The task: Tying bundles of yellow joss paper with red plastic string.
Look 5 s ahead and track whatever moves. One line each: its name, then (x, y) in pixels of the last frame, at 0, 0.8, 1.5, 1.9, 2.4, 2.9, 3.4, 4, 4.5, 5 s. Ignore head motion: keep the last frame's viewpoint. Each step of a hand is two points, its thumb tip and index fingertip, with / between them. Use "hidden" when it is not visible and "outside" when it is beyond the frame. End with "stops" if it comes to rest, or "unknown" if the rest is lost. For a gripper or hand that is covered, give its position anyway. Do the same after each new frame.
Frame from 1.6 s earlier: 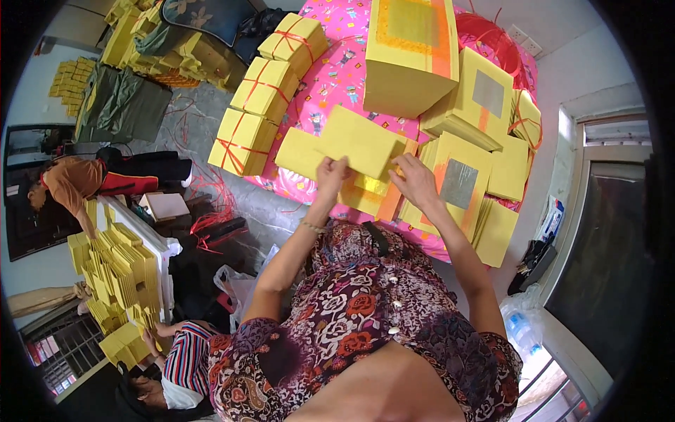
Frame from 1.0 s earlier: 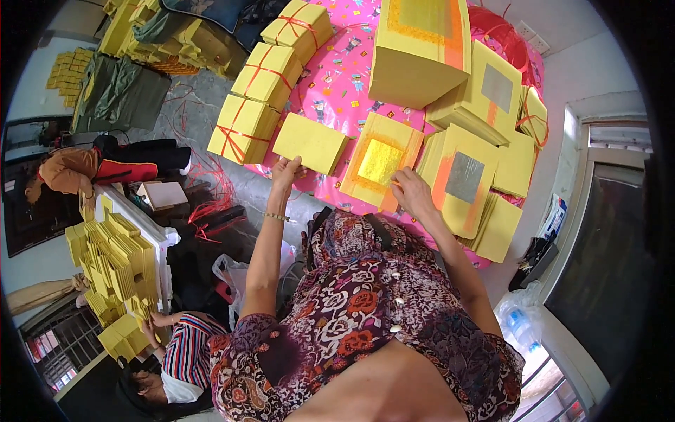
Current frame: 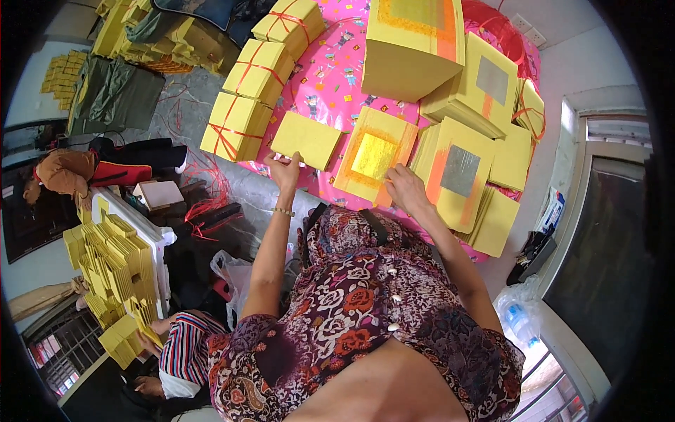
yellow joss paper sheet with gold foil: (374, 156) (378, 159) (382, 158) (383, 155) (383, 155) (387, 150) (397, 128) (397, 121) (403, 120) (408, 123)
left hand: (293, 153)/(276, 152) (353, 195)/(358, 181) (353, 188)/(354, 183) (353, 186)/(353, 183) (354, 186)/(353, 184) (357, 186)/(360, 175) (382, 176)/(387, 150) (386, 172)/(390, 143) stops
right hand: (389, 185)/(390, 177) (380, 197)/(384, 193) (380, 194)/(382, 190) (381, 193)/(382, 190) (381, 194)/(382, 192) (381, 189)/(381, 184) (401, 134)/(401, 125) (385, 127)/(388, 113) stops

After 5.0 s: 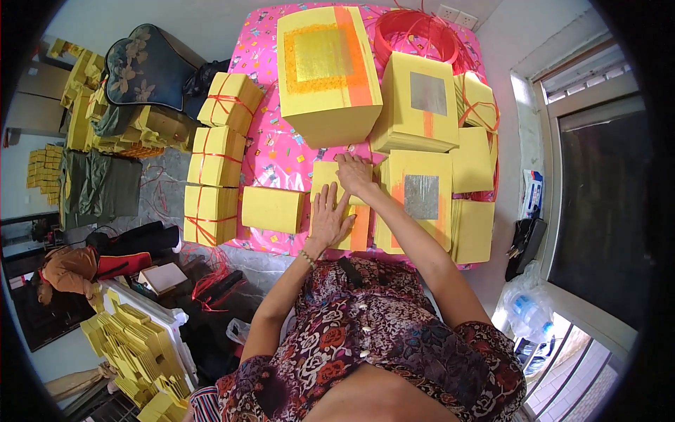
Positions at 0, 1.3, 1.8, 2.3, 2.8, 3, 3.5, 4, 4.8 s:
yellow joss paper sheet with gold foil: (342, 183) (341, 183) (343, 181) (344, 180) (341, 181) (341, 178) (313, 188) (266, 209) (273, 209)
right hand: (340, 173)/(341, 159) (342, 178)/(344, 162) (362, 212)/(359, 196) (360, 203)/(359, 195) (357, 202)/(356, 191) (358, 199)/(359, 191) (341, 178)/(350, 153) (288, 198)/(292, 185) (296, 199)/(300, 185)

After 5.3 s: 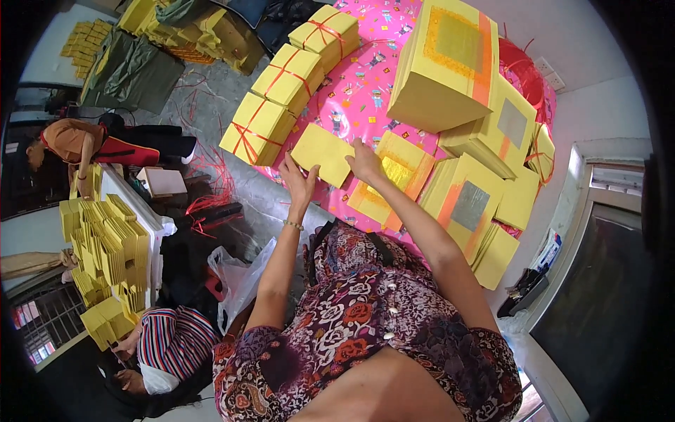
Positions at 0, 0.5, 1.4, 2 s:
yellow joss paper sheet with gold foil: (391, 179) (391, 179) (403, 186) (410, 188)
left hand: (317, 167)/(286, 152) (317, 166)/(303, 145) (341, 179)/(342, 162) (362, 207)/(371, 199)
right hand: (348, 158)/(356, 146) (351, 156)/(358, 142) (385, 214)/(391, 211) (386, 211)/(387, 207)

